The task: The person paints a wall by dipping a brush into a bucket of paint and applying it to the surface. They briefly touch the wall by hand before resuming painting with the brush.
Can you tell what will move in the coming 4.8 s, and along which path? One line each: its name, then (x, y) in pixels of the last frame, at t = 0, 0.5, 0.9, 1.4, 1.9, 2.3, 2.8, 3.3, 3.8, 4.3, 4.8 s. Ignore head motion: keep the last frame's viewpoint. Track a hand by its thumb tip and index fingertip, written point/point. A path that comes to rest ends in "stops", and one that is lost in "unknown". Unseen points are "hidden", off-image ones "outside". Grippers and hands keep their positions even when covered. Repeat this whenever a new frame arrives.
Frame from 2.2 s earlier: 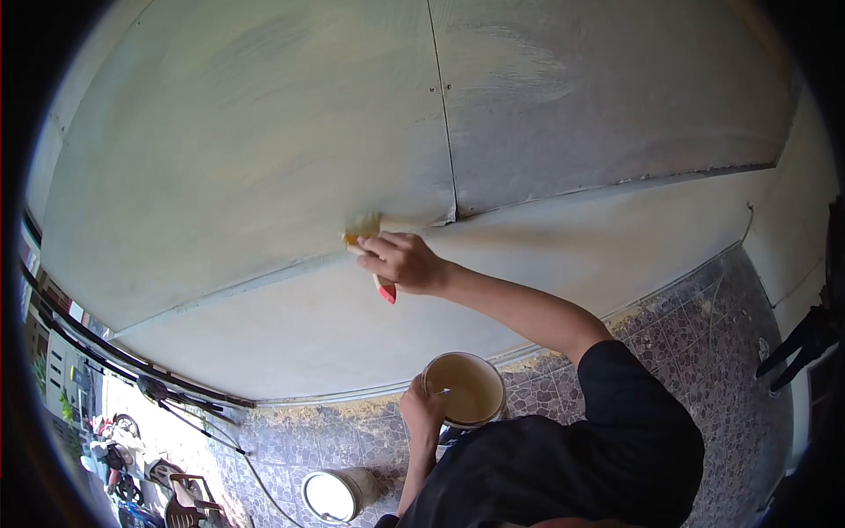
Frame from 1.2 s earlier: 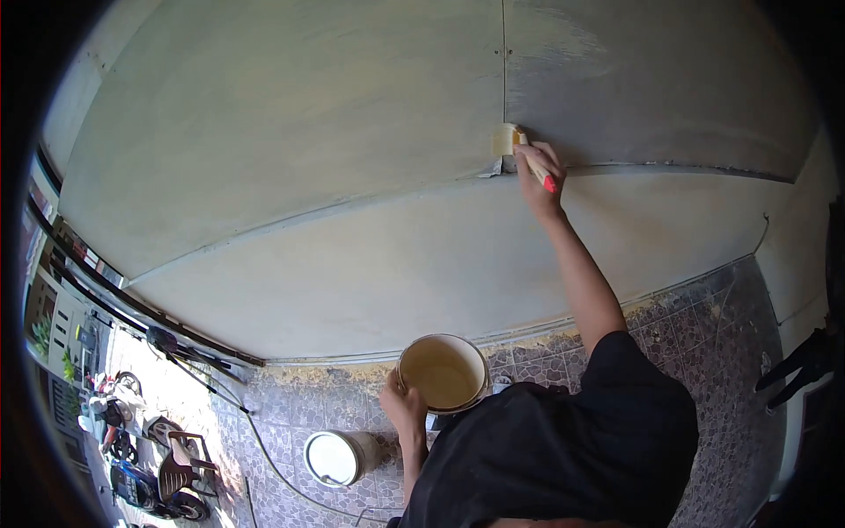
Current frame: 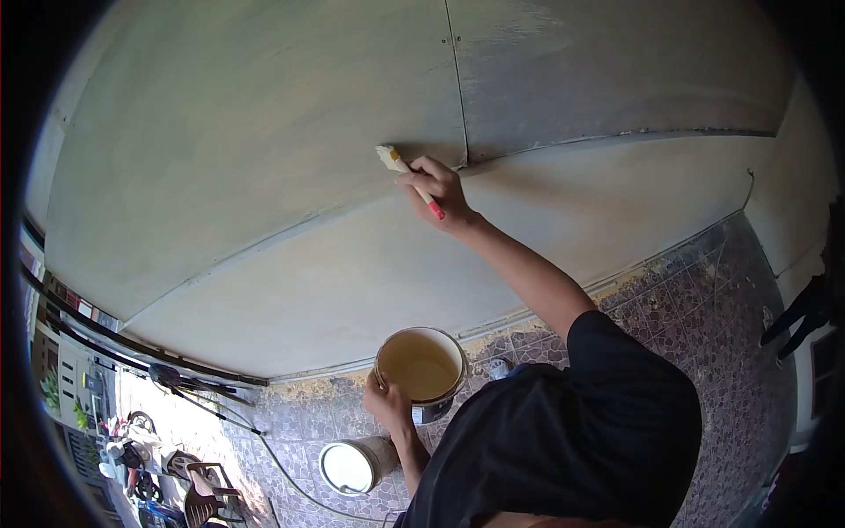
wooden paintbrush with red tip: (409, 178) (399, 155) (554, 114) (380, 170) (467, 154) (459, 251) (455, 329) (466, 317) (466, 321) (464, 320) (466, 332)
small open paint bucket: (421, 368) (438, 348) (441, 341) (453, 333) (450, 336) (444, 333) (455, 333) (463, 331) stops
left hand: (384, 374)/(384, 370) (399, 351)/(397, 345) (402, 344)/(402, 341) (418, 334)/(415, 327) (413, 332)/(410, 327) (405, 332)/(402, 323) (421, 326)/(418, 318) (428, 325)/(425, 317) (434, 323)/(430, 314) stops
right hand: (406, 181)/(401, 181) (394, 163)/(391, 161) (553, 114)/(546, 107) (376, 170)/(370, 172) (462, 154)/(454, 152) (448, 256)/(439, 254) (450, 328)/(454, 327) (457, 330)/(454, 326) (465, 324)/(467, 320) (460, 325)/(454, 321) (474, 334)/(460, 336)

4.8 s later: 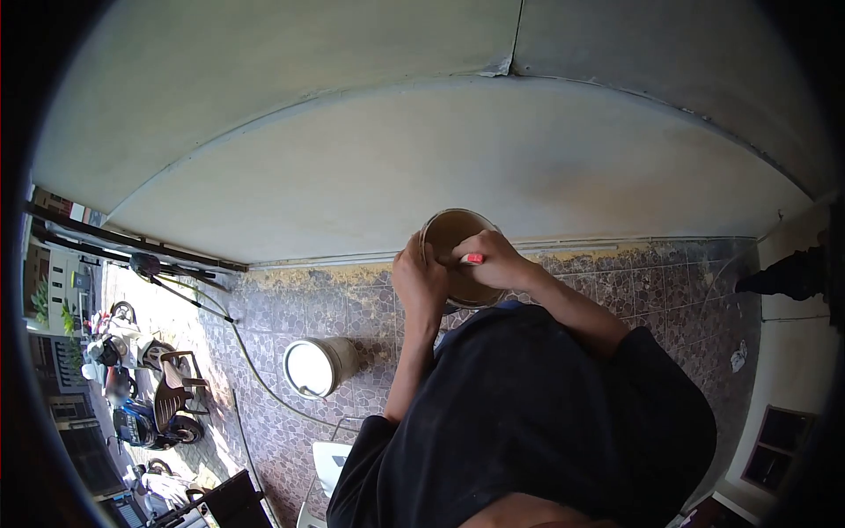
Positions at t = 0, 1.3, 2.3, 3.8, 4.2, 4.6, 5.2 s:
wooden paintbrush with red tip: (459, 260) (467, 255) (480, 254) (476, 198) (533, 123) (515, 84) (554, 17)
small open paint bucket: (465, 257) (465, 251) (470, 243) (465, 207) (464, 205) (468, 209) (472, 209)
left hand: (428, 245)/(425, 233) (430, 235)/(426, 223) (434, 229)/(430, 219) (430, 200)/(423, 193) (424, 200)/(418, 193) (429, 203)/(423, 198) (431, 203)/(426, 196)
right hand: (468, 265)/(452, 264) (463, 260)/(456, 257) (468, 264)/(473, 251) (467, 204)/(466, 192) (525, 134)/(534, 116) (508, 95)/(520, 77) (544, 20)/(559, 10)

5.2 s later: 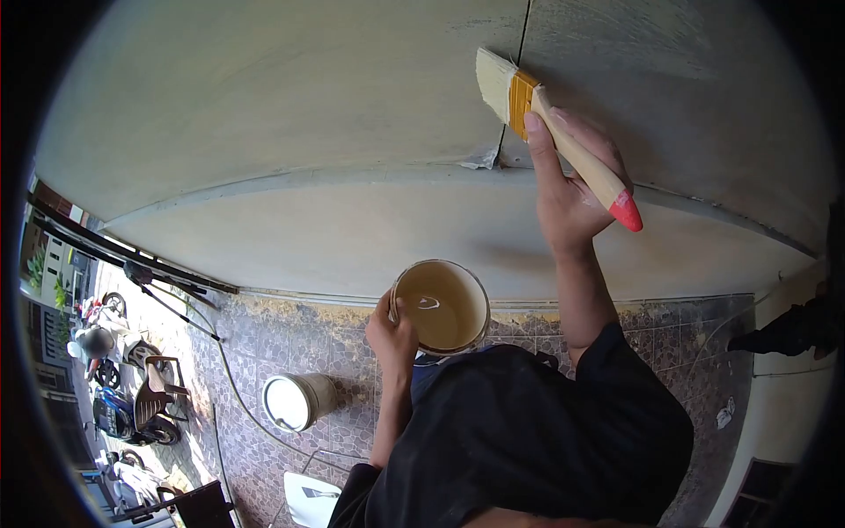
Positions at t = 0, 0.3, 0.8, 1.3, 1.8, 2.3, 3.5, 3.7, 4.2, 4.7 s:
wooden paintbrush with red tip: (547, 123) (580, 137) (668, 164) (694, 161) (320, 103) (732, 172) (301, 119) (614, 98) (369, 149) (659, 194)
small open paint bucket: (441, 308) (442, 309) (436, 306) (435, 303) (415, 313) (413, 318) (416, 327) (417, 325) (412, 330) (411, 329)
left hand: (399, 299)/(396, 288) (399, 299)/(396, 289) (395, 295)/(391, 286) (392, 291)/(390, 281) (375, 299)/(373, 287) (372, 301)/(372, 290) (374, 307)/(376, 299) (376, 305)/(378, 296) (372, 311)/(373, 302) (372, 312)/(374, 300)
right hand: (533, 126)/(555, 113) (568, 139)/(589, 131) (664, 153)/(677, 155) (697, 158)/(702, 159) (319, 138)/(311, 128) (728, 161)/(728, 159) (307, 128)/(297, 124) (605, 95)/(609, 96) (364, 167)/(356, 163) (644, 185)/(648, 182)

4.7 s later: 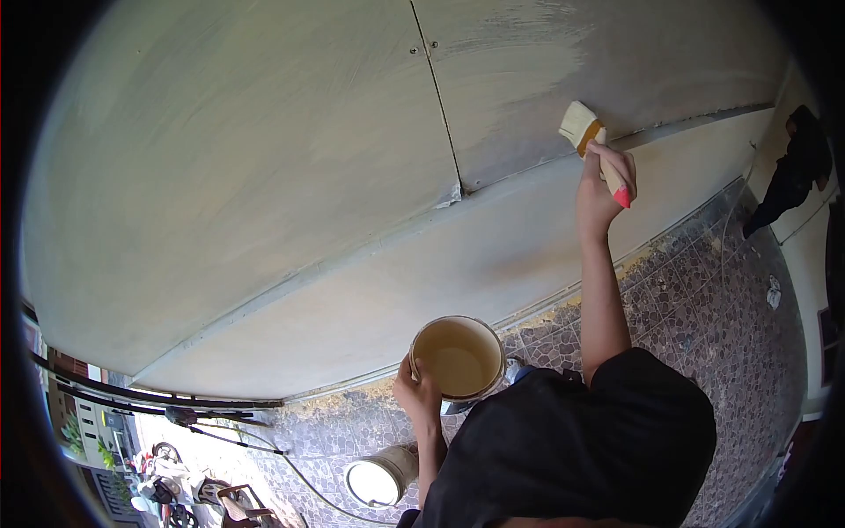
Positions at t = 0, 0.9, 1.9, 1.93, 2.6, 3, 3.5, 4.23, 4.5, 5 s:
wooden paintbrush with red tip: (597, 149) (548, 189) (496, 190) (514, 184) (583, 166) (384, 249) (469, 168) (415, 135) (521, 67) (321, 174)
right hand: (583, 149)/(583, 145) (542, 194)/(537, 191) (498, 194)/(494, 194) (514, 188)/(511, 187) (567, 168)/(567, 164) (387, 252)/(384, 255) (463, 178)/(455, 173) (419, 143)/(409, 144) (510, 66)/(511, 69) (334, 181)/(324, 188)

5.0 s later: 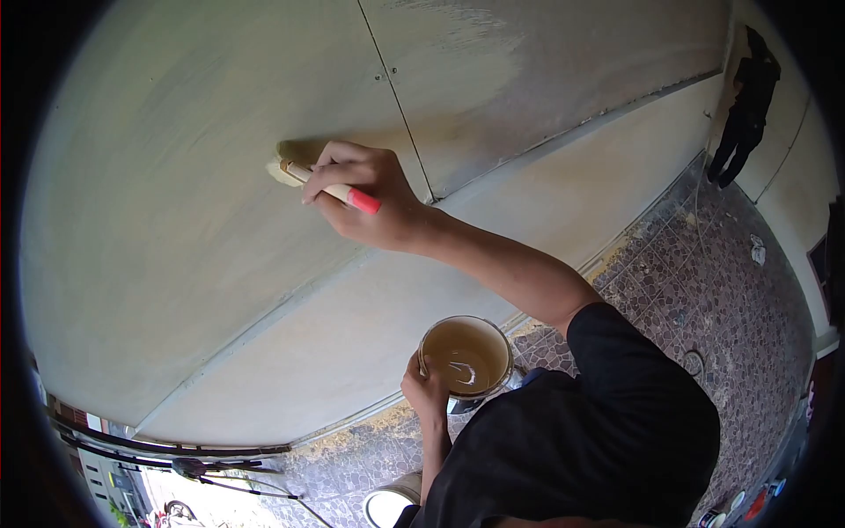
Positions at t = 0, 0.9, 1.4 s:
wooden paintbrush with red tip: (317, 180) (485, 103) (390, 226)
small open paint bucket: (465, 359) (469, 369) (478, 376)
left hand: (427, 357)/(423, 349) (430, 366)/(427, 359) (445, 367)/(444, 360)
right hand: (327, 186)/(320, 190) (483, 104)/(479, 104) (388, 235)/(383, 237)

